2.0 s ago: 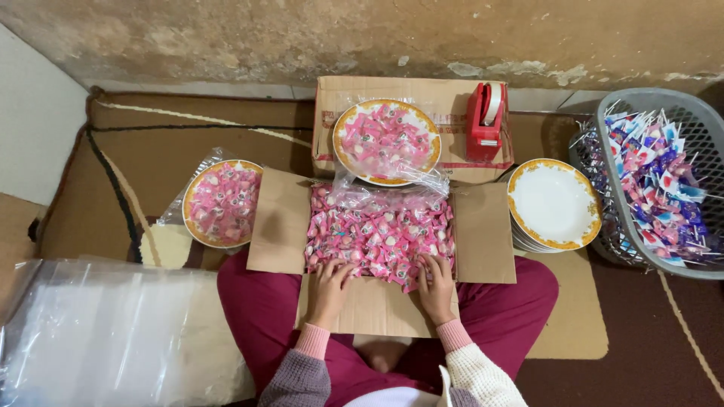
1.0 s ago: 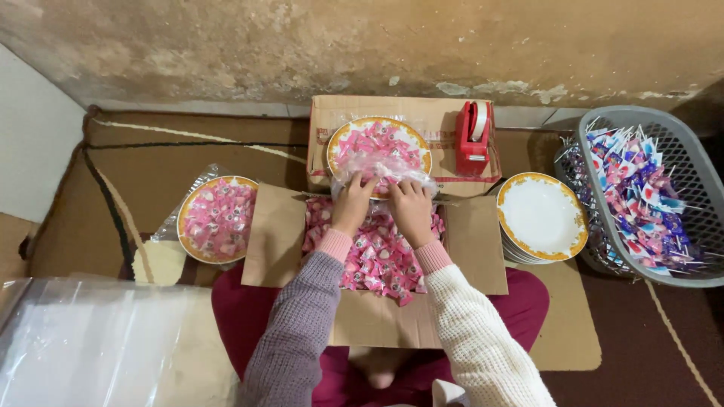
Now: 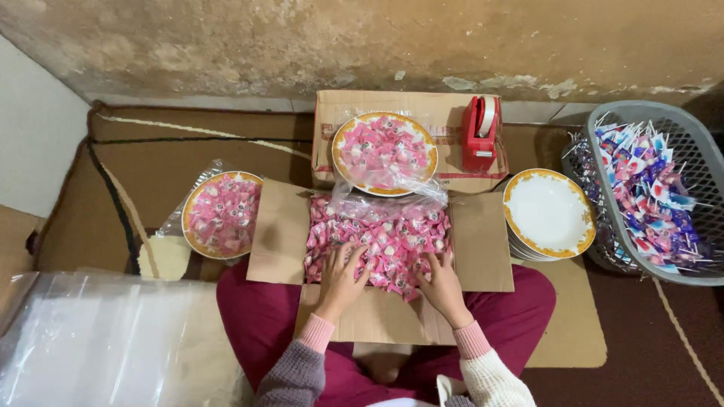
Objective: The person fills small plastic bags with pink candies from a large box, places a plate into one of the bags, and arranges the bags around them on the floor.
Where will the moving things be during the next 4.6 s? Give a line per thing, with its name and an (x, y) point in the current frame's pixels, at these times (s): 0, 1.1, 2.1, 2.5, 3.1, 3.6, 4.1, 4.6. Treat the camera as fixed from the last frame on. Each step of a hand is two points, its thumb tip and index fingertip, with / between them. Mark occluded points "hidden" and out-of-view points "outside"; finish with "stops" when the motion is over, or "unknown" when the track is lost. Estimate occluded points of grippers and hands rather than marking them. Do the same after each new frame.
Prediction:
left hand: (368, 267)/(368, 245) (348, 278)/(343, 266) (333, 272)/(332, 265) (353, 238)/(359, 235) (379, 184)/(382, 176) (397, 194)/(381, 183) (386, 238)/(390, 228) (352, 277)/(344, 247)
right hand: (415, 274)/(421, 254) (418, 281)/(428, 268) (426, 276)/(431, 271) (431, 245)/(436, 237) (405, 185)/(406, 182) (396, 191)/(401, 185) (410, 240)/(406, 227) (392, 287)/(406, 258)

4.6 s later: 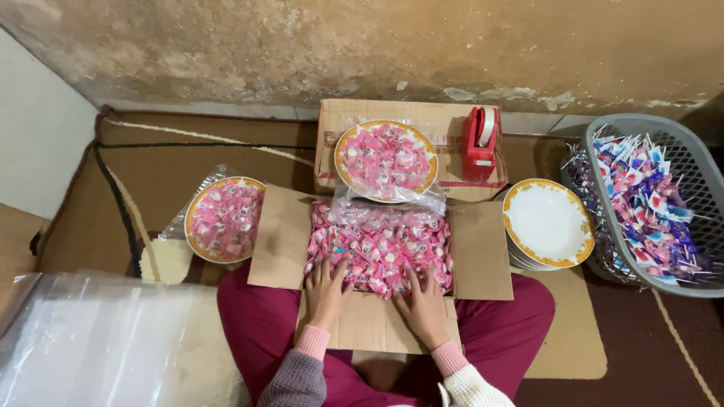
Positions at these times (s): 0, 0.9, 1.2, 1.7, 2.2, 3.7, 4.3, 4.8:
clear plastic bag: (387, 188) (387, 188) (387, 188) (387, 188) (387, 188) (387, 173) (388, 178) (387, 189)
left hand: (353, 283)/(346, 253) (341, 273)/(343, 267) (341, 273)/(343, 266) (336, 271)/(336, 267) (338, 267)/(339, 262) (367, 198)/(369, 191) (394, 212)/(390, 191) (368, 285)/(369, 260)
right hand: (393, 294)/(407, 265) (422, 288)/(425, 272) (422, 286)/(425, 269) (429, 287)/(432, 271) (433, 282)/(432, 271) (403, 202)/(407, 193) (405, 214)/(407, 197) (403, 280)/(411, 263)

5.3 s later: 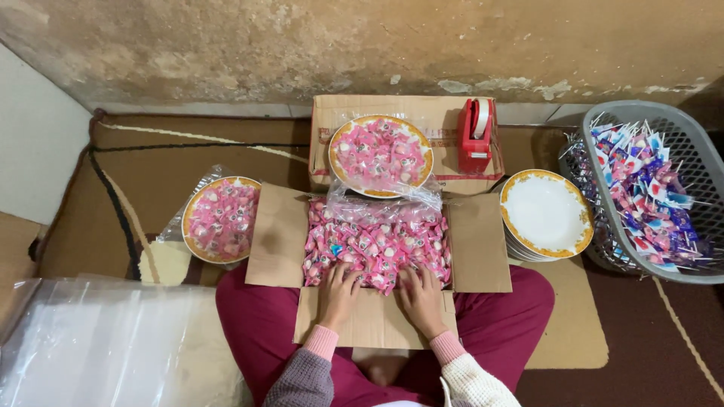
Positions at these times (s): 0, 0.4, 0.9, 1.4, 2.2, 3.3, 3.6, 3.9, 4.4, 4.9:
clear plastic bag: (382, 184) (382, 184) (382, 184) (382, 184) (382, 168) (382, 183) stops
left hand: (358, 281)/(360, 274) (355, 277)/(357, 272) (357, 275)/(354, 275) (350, 265)/(344, 266) (381, 194)/(378, 187) (378, 229)/(385, 213) (368, 281)/(366, 254) (368, 283)/(365, 259) (359, 276)/(359, 265) (356, 273)/(352, 262)
right hand: (401, 283)/(404, 266) (407, 284)/(408, 262) (409, 282)/(407, 266) (425, 265)/(432, 252) (393, 193)/(397, 189) (398, 234)/(392, 215) (402, 278)/(410, 257) (396, 285)/(402, 263) (401, 284)/(406, 262) (415, 280)/(416, 259)

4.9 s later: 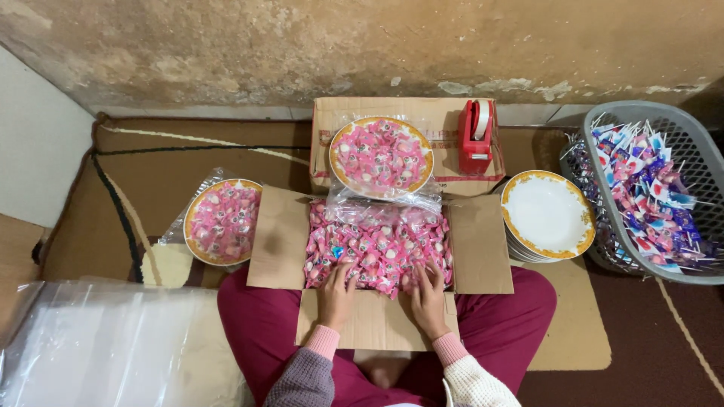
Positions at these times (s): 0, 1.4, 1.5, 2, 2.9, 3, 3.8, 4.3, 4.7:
left hand: (357, 275)/(354, 264) (385, 198)/(386, 189) (387, 201)/(387, 191) (389, 205)/(386, 192) (370, 280)/(368, 258) (368, 278)/(366, 262) (352, 274)/(356, 266) stops
right hand: (417, 281)/(417, 260) (396, 191)/(399, 190) (393, 192)/(397, 189) (396, 194)/(404, 176) (396, 287)/(404, 264) (398, 286)/(403, 266) (415, 278)/(414, 267) stops

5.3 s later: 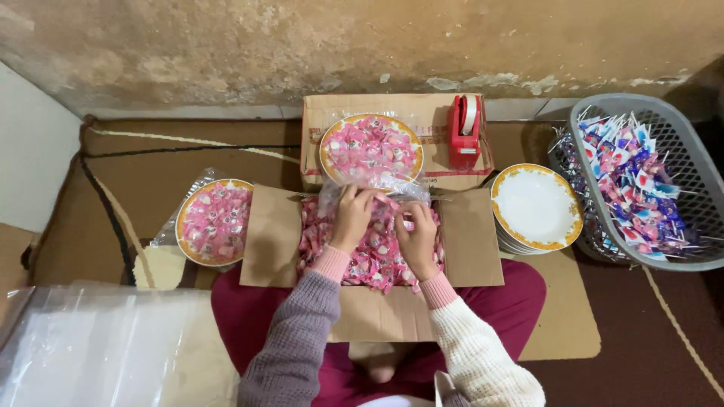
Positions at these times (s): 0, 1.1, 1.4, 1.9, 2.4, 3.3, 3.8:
left hand: (373, 198)/(377, 194) (375, 193)/(377, 183) (374, 198)/(368, 185) (367, 268)/(365, 246) (361, 275)/(361, 263) (351, 267)/(350, 262) (349, 266)/(346, 264)
right hand: (397, 212)/(399, 211) (384, 194)/(383, 183) (387, 212)/(385, 192) (402, 275)/(405, 249) (399, 281)/(399, 269) (409, 278)/(404, 270) (410, 280)/(404, 271)

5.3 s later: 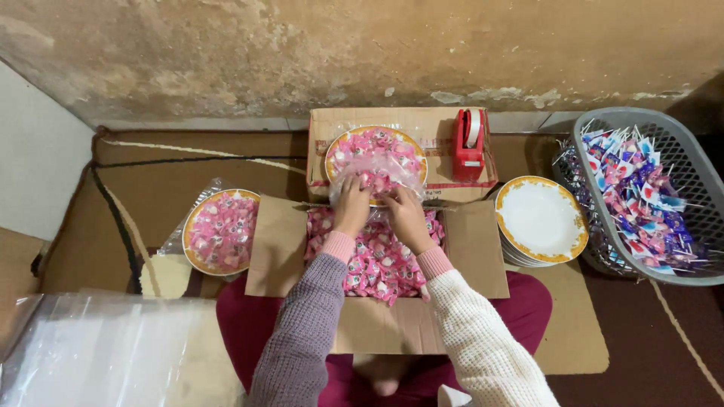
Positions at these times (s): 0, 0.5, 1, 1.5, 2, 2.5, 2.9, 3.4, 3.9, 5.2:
clear plastic bag: (378, 173) (378, 178) (379, 190) (379, 190) (379, 190) (379, 190) (379, 176) (378, 173) (380, 188) (381, 196)
left hand: (373, 194)/(371, 193) (377, 201)/(372, 192) (371, 266)/(371, 252) (354, 281)/(357, 268) (345, 272)/(343, 260) (353, 253)/(354, 244) (368, 192)/(365, 187) (371, 196)/(370, 187) (360, 225)/(362, 214) (336, 236)/(327, 227)
right hand: (387, 203)/(381, 202) (387, 207)/(386, 193) (391, 268)/(390, 245) (397, 279)/(395, 271) (408, 279)/(409, 260) (420, 254)/(425, 248) (386, 209)/(391, 193) (378, 204)/(387, 193) (419, 226)/(417, 218) (429, 236)/(436, 234)

